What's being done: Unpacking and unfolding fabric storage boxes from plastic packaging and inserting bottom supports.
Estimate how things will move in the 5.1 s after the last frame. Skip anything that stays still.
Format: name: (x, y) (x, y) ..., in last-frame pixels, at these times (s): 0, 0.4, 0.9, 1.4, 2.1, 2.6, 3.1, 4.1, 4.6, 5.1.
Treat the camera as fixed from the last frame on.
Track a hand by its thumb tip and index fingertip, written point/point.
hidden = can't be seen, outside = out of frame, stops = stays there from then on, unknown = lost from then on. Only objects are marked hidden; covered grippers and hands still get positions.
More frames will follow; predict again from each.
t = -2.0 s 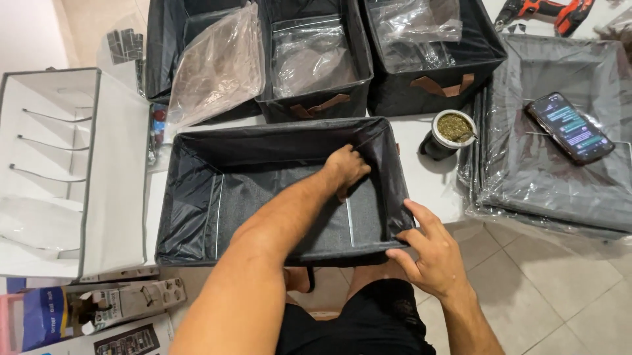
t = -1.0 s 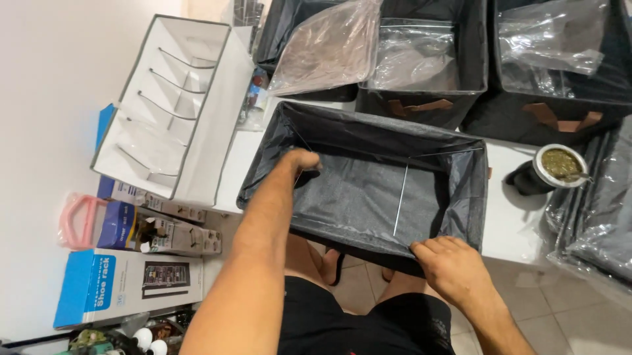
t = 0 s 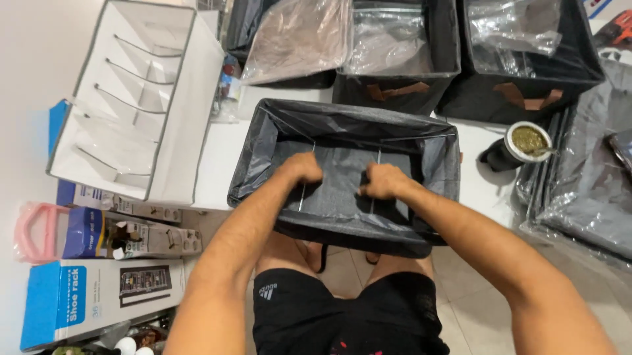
dark gray fabric storage box: (346, 176) (344, 178) (344, 178) (342, 176) (334, 181) (338, 189) (338, 196) (340, 197) stops
left hand: (321, 170)/(315, 167) (356, 164)/(347, 167) (352, 155)/(348, 148) (363, 161)/(356, 161) (365, 176)/(347, 153) (362, 181)/(349, 158) (284, 213)/(269, 211) (316, 236)/(314, 243) (293, 217)/(275, 227) (284, 182)/(265, 154)
right hand: (358, 193)/(368, 180) (353, 191)/(361, 190) (372, 194)/(374, 183) (343, 208)/(355, 203) (363, 140)/(364, 118) (351, 132)/(358, 139) (352, 142)/(361, 154) (348, 151)/(356, 139) (302, 189)/(307, 159) (340, 186)/(353, 155)

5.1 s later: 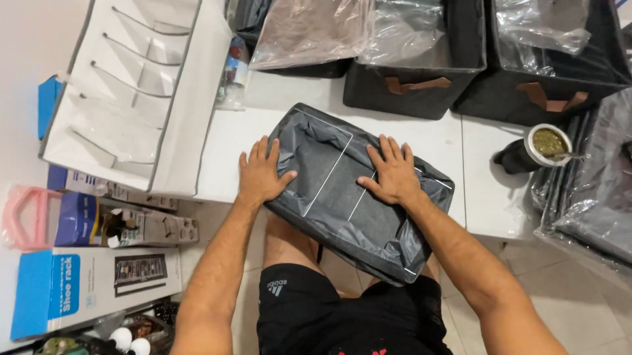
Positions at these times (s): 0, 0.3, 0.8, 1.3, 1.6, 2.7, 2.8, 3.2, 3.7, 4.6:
dark gray fabric storage box: (355, 192) (356, 195) (354, 188) (352, 183) (345, 181) (383, 183) (385, 185) (392, 187) stops
clear plastic bag: (314, 32) (314, 32) (314, 32) (314, 32) (314, 32) (314, 32) (332, 11) (399, 81) (332, 157) (363, 200)
left hand: (296, 173)/(277, 143) (291, 173)/(272, 142) (378, 289)/(383, 279) (393, 254)/(403, 263) (386, 257)/(397, 267) (349, 87)/(345, 66) (349, 69)/(346, 46) (326, 111)/(315, 89) (256, 143)/(246, 143) (419, 258)/(405, 207)
right hand: (356, 180)/(369, 148) (388, 179)/(398, 150) (411, 269)/(415, 279) (412, 266)/(419, 273) (402, 269)/(404, 270) (468, 240)/(480, 226) (469, 246)/(483, 233) (459, 227)/(467, 214) (399, 200)/(439, 174) (443, 230)/(455, 204)

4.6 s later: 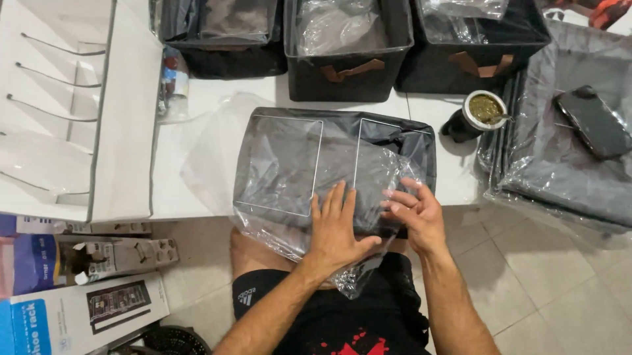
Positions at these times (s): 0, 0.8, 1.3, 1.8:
clear plastic bag: (301, 192) (311, 183) (160, 188) (203, 183)
left hand: (375, 238)/(354, 191) (338, 193)/(340, 193) (255, 225)/(267, 223) (321, 267)/(303, 237)
right hand: (395, 207)/(405, 180) (346, 201)/(357, 167) (254, 259)/(238, 251) (305, 232)/(308, 227)

